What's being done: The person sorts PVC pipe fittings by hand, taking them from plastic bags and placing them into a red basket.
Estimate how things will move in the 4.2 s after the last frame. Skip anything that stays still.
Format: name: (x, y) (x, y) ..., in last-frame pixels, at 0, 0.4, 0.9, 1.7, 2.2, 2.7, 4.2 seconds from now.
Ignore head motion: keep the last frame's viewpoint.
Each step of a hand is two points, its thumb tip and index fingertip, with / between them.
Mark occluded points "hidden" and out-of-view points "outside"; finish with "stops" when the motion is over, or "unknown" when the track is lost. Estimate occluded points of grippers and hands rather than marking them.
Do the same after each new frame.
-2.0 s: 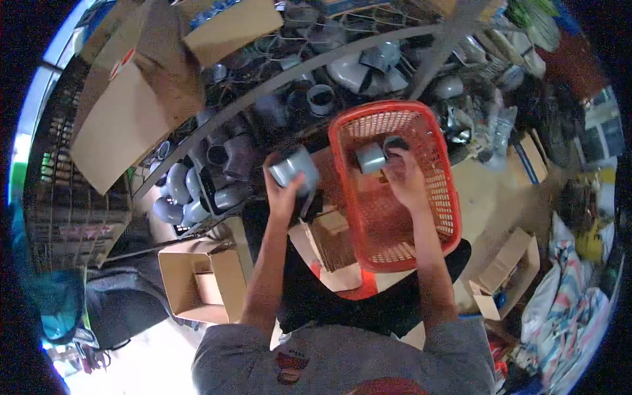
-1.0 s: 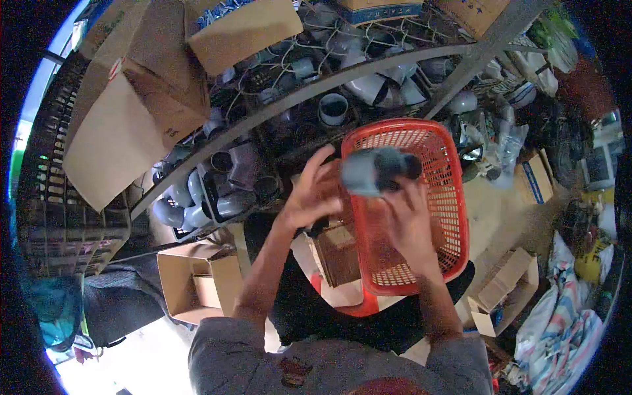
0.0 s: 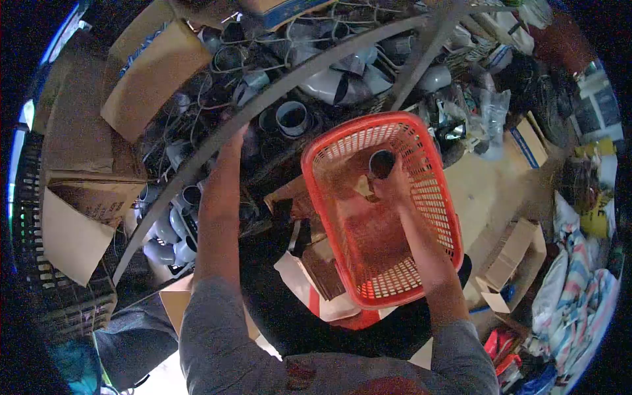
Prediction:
short grey PVC coupling: (382, 165) (365, 190) (271, 172) hidden hidden hidden hidden
black wiping glove with white band: (293, 231) (293, 231) (293, 231) (293, 231) (293, 229) (307, 244) (271, 296)
left hand: (258, 105)/(241, 99) (312, 204)/(305, 180) (258, 165)/(254, 151) (264, 109)/(259, 108) (290, 235)/(282, 220) (301, 251)/(299, 243) (256, 284)/(258, 278)
right hand: (373, 177)/(399, 152) (360, 211)/(382, 165) (299, 206)/(292, 152) (451, 245)/(462, 224) (442, 251)/(456, 230) (449, 243)/(458, 230) (331, 338)/(329, 330)

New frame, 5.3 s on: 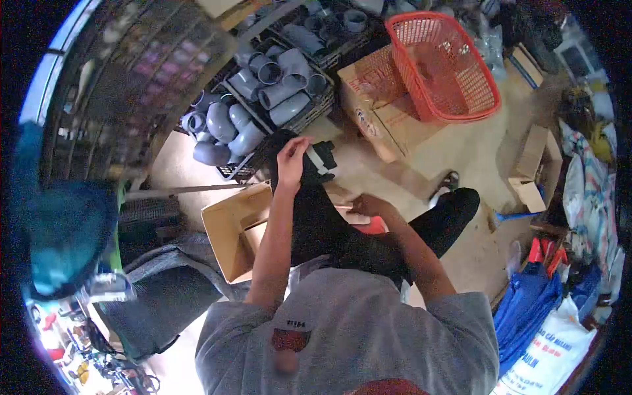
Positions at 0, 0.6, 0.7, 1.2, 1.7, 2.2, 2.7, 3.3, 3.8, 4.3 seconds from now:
red plastic basket: (441, 69) (441, 69) (441, 69) (441, 65) (420, 76) stops
black wiping glove with white band: (319, 161) (273, 189) (269, 189) (272, 168) (278, 172) (288, 82) (310, 83) (351, 155) (441, 158) (373, 113)
red stool with cardboard seat: (362, 220) (351, 212) stops
large grey PVC elbow: (293, 64) (293, 64) (293, 64) (293, 64) (293, 64) (293, 64) (314, 72) (394, 141) (404, 163) (367, 163)
left hand: (306, 142)/(309, 140) (268, 175)/(269, 173) (266, 179)/(267, 179) (264, 174)/(268, 176) (269, 171)/(271, 172) (296, 85)/(287, 73) (296, 79)/(294, 76) (314, 146)/(313, 126) (407, 168)/(420, 141) (342, 118)/(344, 102)
right hand: (355, 216)/(352, 209) (341, 169)/(342, 161) (328, 140)/(328, 137) (408, 76)/(418, 62) (418, 113)/(416, 99) (421, 112)/(417, 99) (415, 109)/(415, 90) (436, 135)/(393, 120) (437, 144)/(419, 117) (400, 135)/(364, 128)

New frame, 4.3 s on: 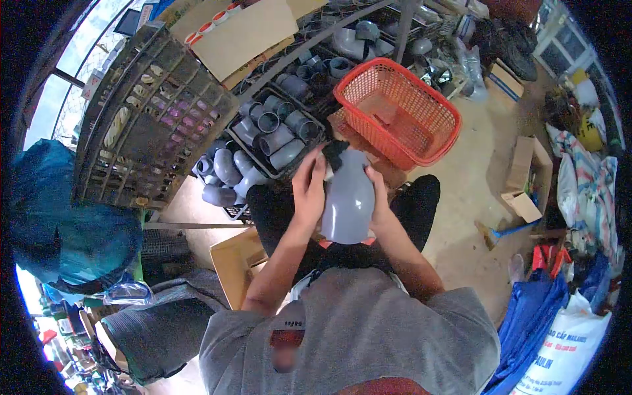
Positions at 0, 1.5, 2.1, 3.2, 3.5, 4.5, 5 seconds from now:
black wiping glove with white band: (334, 156) (332, 172) (343, 184) (332, 181) (324, 228) (333, 216) (324, 225)
large grey PVC elbow: (349, 196) (342, 183) (350, 181) (362, 185) (334, 192) (342, 177) (369, 179)
left hand: (320, 161)/(322, 148) (332, 187)/(336, 170) (334, 195)/(339, 179) (328, 199)/(333, 189) (340, 221)/(341, 204) (347, 211)/(345, 204) (318, 221)/(317, 206)
right hand: (368, 169)/(343, 167) (368, 170)/(355, 165) (366, 176)/(349, 171) (355, 213)/(377, 159) (353, 200)/(341, 174) (350, 197)/(356, 172) (352, 197)/(373, 162)

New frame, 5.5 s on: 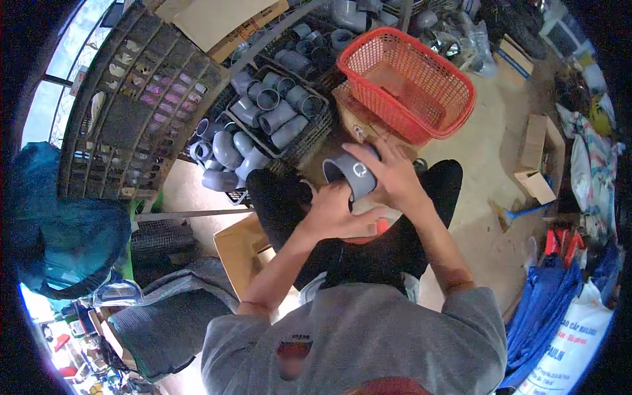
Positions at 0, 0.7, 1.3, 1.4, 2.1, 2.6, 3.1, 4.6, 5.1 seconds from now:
black wiping glove with white band: hidden hidden (330, 224) (335, 230) (369, 217) (330, 206) (329, 177) (404, 119) (336, 158)
large grey PVC elbow: (353, 172) (366, 203) (365, 181) (373, 188) (408, 126) (425, 108) (409, 97) stops
large grey PVC elbow: (305, 101) (305, 101) (305, 101) (305, 101) (305, 101) (305, 101) (305, 101) (327, 133) (318, 163)
left hand: (371, 200)/(363, 182) (335, 223)/(344, 215) (325, 183)/(337, 178) (322, 178)/(339, 176) (365, 222)/(373, 198) (326, 213)/(327, 193) (321, 177)/(324, 175) (309, 143)/(310, 130) (304, 169)/(331, 153)
right hand: (364, 191)/(353, 145) (371, 223)/(344, 177) (417, 177)/(392, 152) (430, 195)/(412, 138) (433, 117)/(424, 111) (419, 103)/(432, 88) (353, 155)/(351, 135) (429, 127)/(409, 119) (330, 205)/(330, 166)

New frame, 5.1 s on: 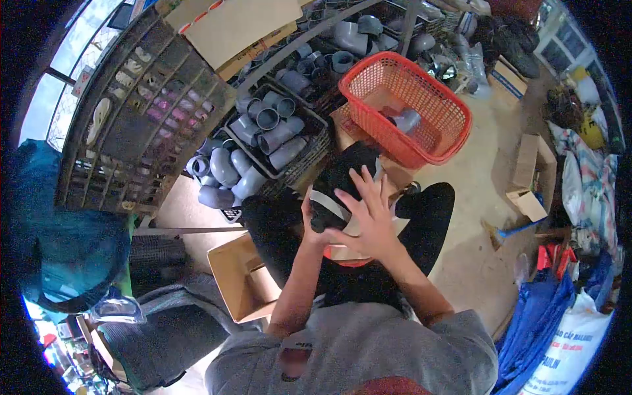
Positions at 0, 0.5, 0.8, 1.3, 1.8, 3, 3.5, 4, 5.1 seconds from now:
black wiping glove with white band: (341, 186) (341, 195) (358, 198) (380, 158) (340, 183) (365, 182) (376, 188) (349, 174) (372, 190)
large grey PVC elbow: (320, 188) (315, 192) (335, 181) (330, 185) (326, 190) (340, 201) (337, 185) (343, 220) (351, 198)
left hand: (306, 194)/(333, 179) (318, 198)/(313, 181) (323, 201)/(317, 183) (319, 204)/(312, 186) (324, 202)/(320, 185) (338, 206)/(327, 175) (331, 193)/(311, 168) (338, 217)/(325, 192) (356, 210)/(344, 180)
right hand: (333, 230)/(334, 193) (346, 242)/(340, 210) (371, 198)/(371, 184) (386, 154)/(393, 145) (341, 192)/(350, 179) (371, 181)/(358, 163) (374, 193)/(374, 165) (347, 194)/(335, 175) (377, 207)/(393, 176)

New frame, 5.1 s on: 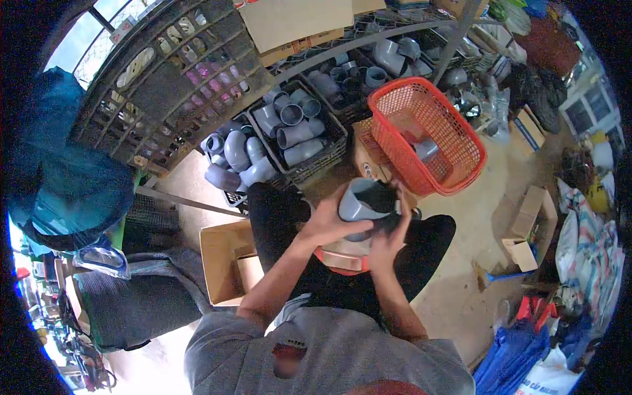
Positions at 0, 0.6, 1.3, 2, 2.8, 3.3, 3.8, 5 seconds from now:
black wiping glove with white band: (381, 204) (363, 204) (334, 201) (359, 201) (364, 213) (374, 219) hidden (342, 232)
large grey PVC elbow: (359, 207) (348, 207) (324, 190) (338, 194) (349, 175) (345, 184) (361, 190) (363, 217)
left hand: (362, 219)/(356, 189) (331, 188)/(332, 177) (323, 185)/(309, 166) (326, 182)/(320, 166) (332, 164)/(322, 157) (345, 189)/(313, 163) (323, 179)/(344, 169) (347, 248)/(361, 201)
right hand: (382, 220)/(403, 196) (368, 205)/(378, 181) (347, 201)/(354, 177) (365, 206)/(377, 173) (360, 236)/(380, 211) (388, 199)/(368, 189) (356, 225)/(362, 206) (350, 251)/(359, 233)

